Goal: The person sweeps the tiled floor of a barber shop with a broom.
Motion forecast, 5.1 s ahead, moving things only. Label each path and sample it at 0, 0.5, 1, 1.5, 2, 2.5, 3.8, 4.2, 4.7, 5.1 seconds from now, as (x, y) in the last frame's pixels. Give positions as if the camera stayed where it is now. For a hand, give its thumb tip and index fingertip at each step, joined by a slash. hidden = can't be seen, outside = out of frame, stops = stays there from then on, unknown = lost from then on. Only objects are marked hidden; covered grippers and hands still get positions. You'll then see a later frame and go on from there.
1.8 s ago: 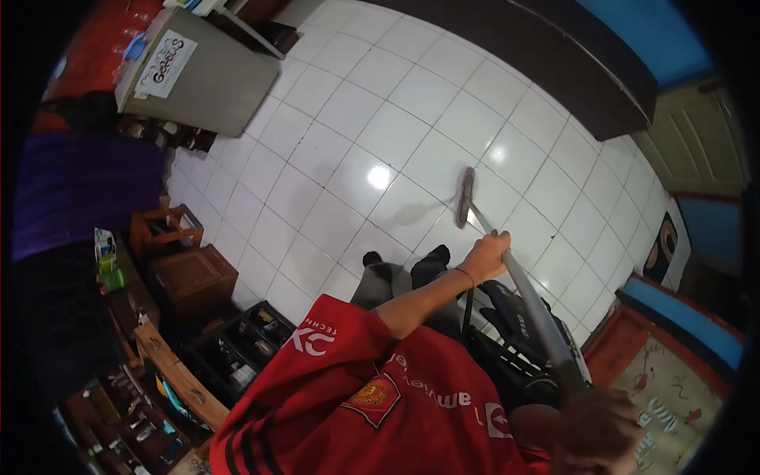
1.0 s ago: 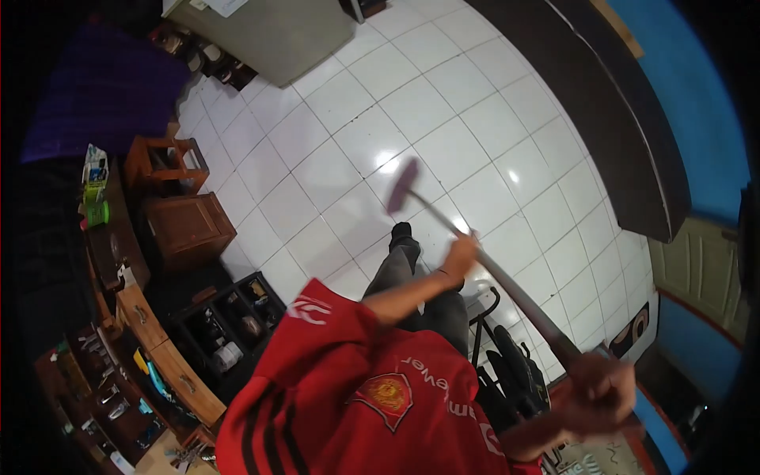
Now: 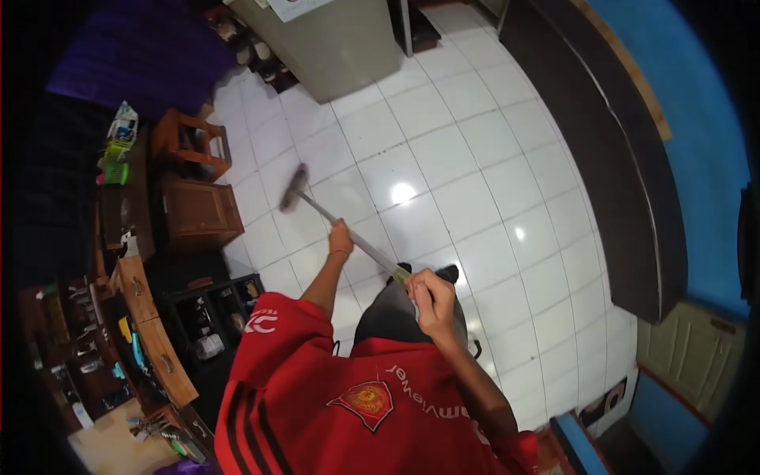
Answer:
purple broom with silver handle: (353, 235) (550, 248) (306, 134) (323, 115) (340, 69) (346, 48) (457, 24) (475, 85) (553, 254) (583, 241)
left hand: (348, 233)/(346, 223) (562, 281)/(560, 275) (355, 177)/(356, 173) (352, 154)/(354, 151) (394, 128)/(397, 124) (357, 87)/(359, 84) (435, 95)/(432, 94) (455, 154)/(449, 151) (511, 282)/(511, 273) (519, 228)/(525, 225)
right hand: (425, 283)/(419, 292) (714, 346)/(684, 359) (508, 162)/(484, 187) (318, 24)/(299, 57) outside outside/(388, 14) outside outside (566, 181)/(546, 191) (637, 418)/(632, 401)

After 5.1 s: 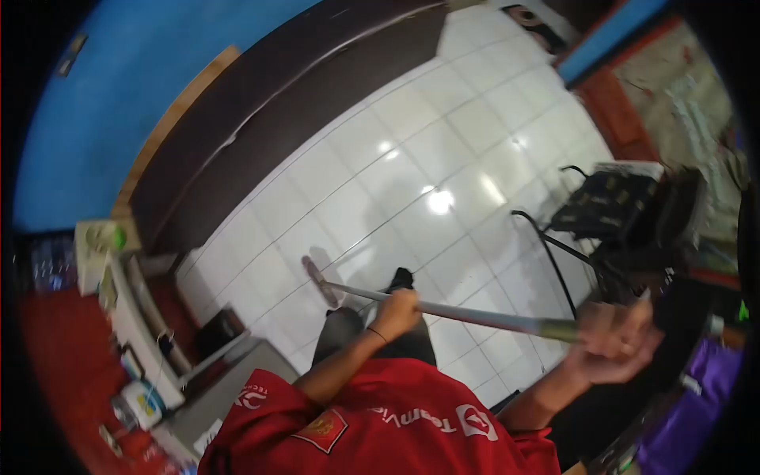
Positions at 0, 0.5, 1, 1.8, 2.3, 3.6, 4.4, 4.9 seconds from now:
purple broom with silver handle: (425, 308) (407, 241) (242, 336) (191, 328) (153, 281) (123, 273) (141, 272) (159, 262)
left hand: (414, 310)/(409, 305) (431, 233)/(424, 230) (298, 320)/(293, 317) (247, 291)/(245, 291) (216, 258)/(211, 258) (155, 271)/(154, 271) (180, 268)/(179, 269) (197, 261)/(194, 260)
right hand: (645, 336)/(622, 342) (515, 330)/(505, 331) outside (131, 383)/(143, 389) (48, 343)/(61, 338) (51, 278)/(59, 281) (73, 295)/(81, 303) (125, 262)/(129, 275)

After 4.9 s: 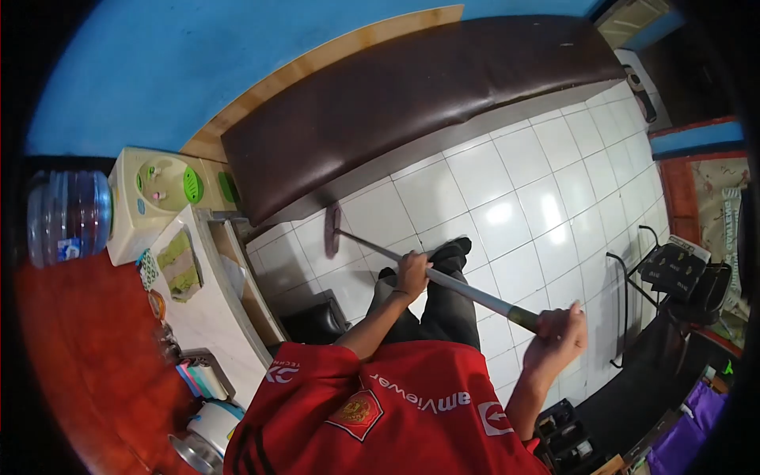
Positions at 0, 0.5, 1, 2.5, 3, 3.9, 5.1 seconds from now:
purple broom with silver handle: (432, 274) (590, 219) (612, 203) (643, 217) (589, 172) (481, 244) (497, 176)
left hand: (435, 267)/(429, 266) (568, 233)/(563, 227) (575, 219)/(572, 217) (597, 235)/(607, 231) (521, 208)/(528, 206) (422, 273)/(423, 272) (389, 105)/(383, 100)
right hand: (591, 315)/(569, 332) (723, 266)/(714, 279) (713, 247)/(705, 260) unknown

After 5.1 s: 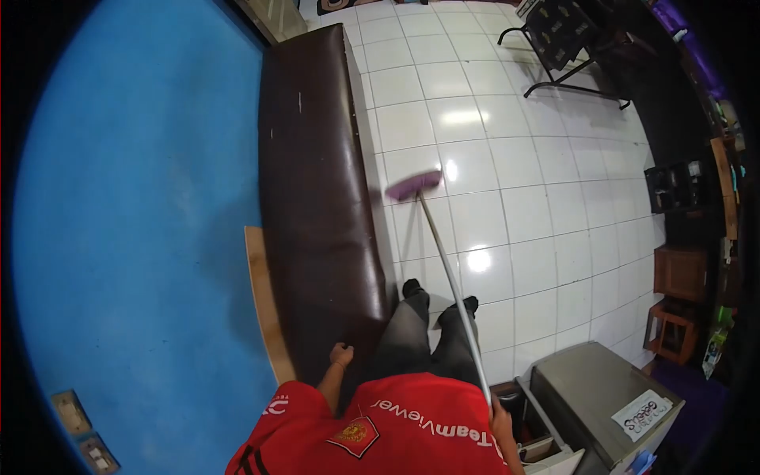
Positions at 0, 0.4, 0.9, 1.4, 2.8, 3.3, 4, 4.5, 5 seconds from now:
purple broom with silver handle: (451, 279) (427, 184) (457, 239) (437, 90) (511, 289) (496, 112) (573, 277) (555, 117) (604, 229)
left hand: (352, 345)/(344, 343) (347, 323)/(347, 320) (354, 339)/(356, 340) (376, 320)/(373, 319) (378, 282)/(379, 283) (402, 283)/(402, 284) (446, 253)/(441, 255) (495, 223)/(489, 227) (521, 184)/(517, 189)
right hand: (488, 404)/(494, 394) (462, 275)/(466, 280) (506, 364)/(514, 343) (456, 154)/(461, 164) (544, 408)/(545, 420) (515, 173)/(515, 181) (610, 372)/(613, 386) (574, 169)/(573, 183) (664, 304)/(664, 321)

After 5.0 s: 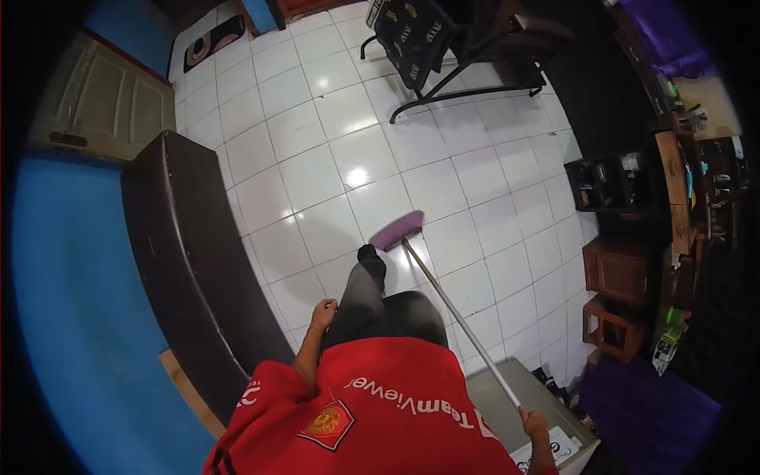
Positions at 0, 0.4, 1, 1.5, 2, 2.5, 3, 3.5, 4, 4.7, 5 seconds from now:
purple broom with silver handle: (457, 315) (384, 184) (479, 248) (437, 149) (464, 213) (427, 157) (453, 161) (491, 178) (455, 123) (462, 192) (458, 112)
left hand: (334, 301)/(335, 302) (342, 301)/(342, 303) (388, 297)/(387, 299) (394, 308)/(393, 306) (395, 307)/(394, 306) (390, 278)/(393, 280) (389, 202)/(386, 213) (456, 230)/(419, 228) (460, 249)/(434, 240) (447, 223)/(430, 219) (451, 220)/(435, 214)
right hand: (522, 405)/(526, 415) (444, 254)/(447, 259) (565, 335)/(570, 344) (488, 202)/(492, 214) (551, 305)/(556, 312) (499, 215)/(508, 232) (568, 244)/(578, 259) (556, 262)/(562, 280) (480, 170)/(482, 182) (516, 281)/(520, 291) (478, 171)/(479, 184)

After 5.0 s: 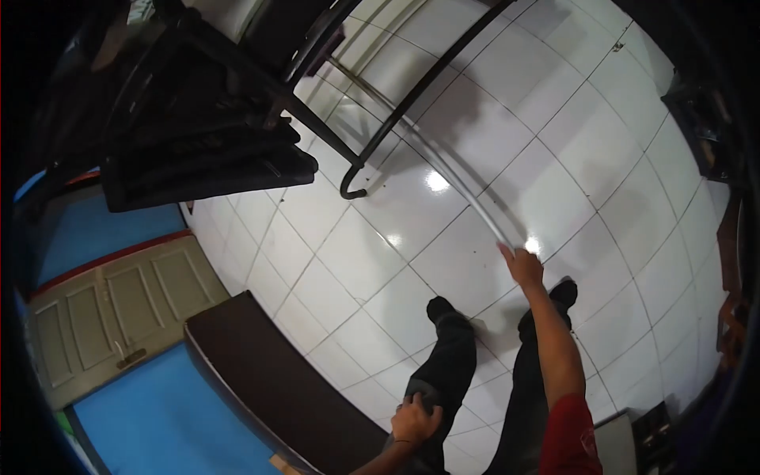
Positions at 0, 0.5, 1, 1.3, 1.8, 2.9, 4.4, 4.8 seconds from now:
purple broom with silver handle: (423, 141) (564, 271) (527, 141) (534, 106) (606, 263) (675, 196) hidden hidden
left hand: (438, 408)/(418, 396) (457, 405)/(435, 398) (495, 395)/(470, 389) (544, 385)/(517, 370) (621, 278)/(595, 257) (664, 226)/(644, 227) unknown
right hand: (506, 251)/(520, 265) (644, 436)/(646, 432) (607, 265)/(610, 282) (600, 216)/(601, 238) (673, 456)/(673, 455) unknown

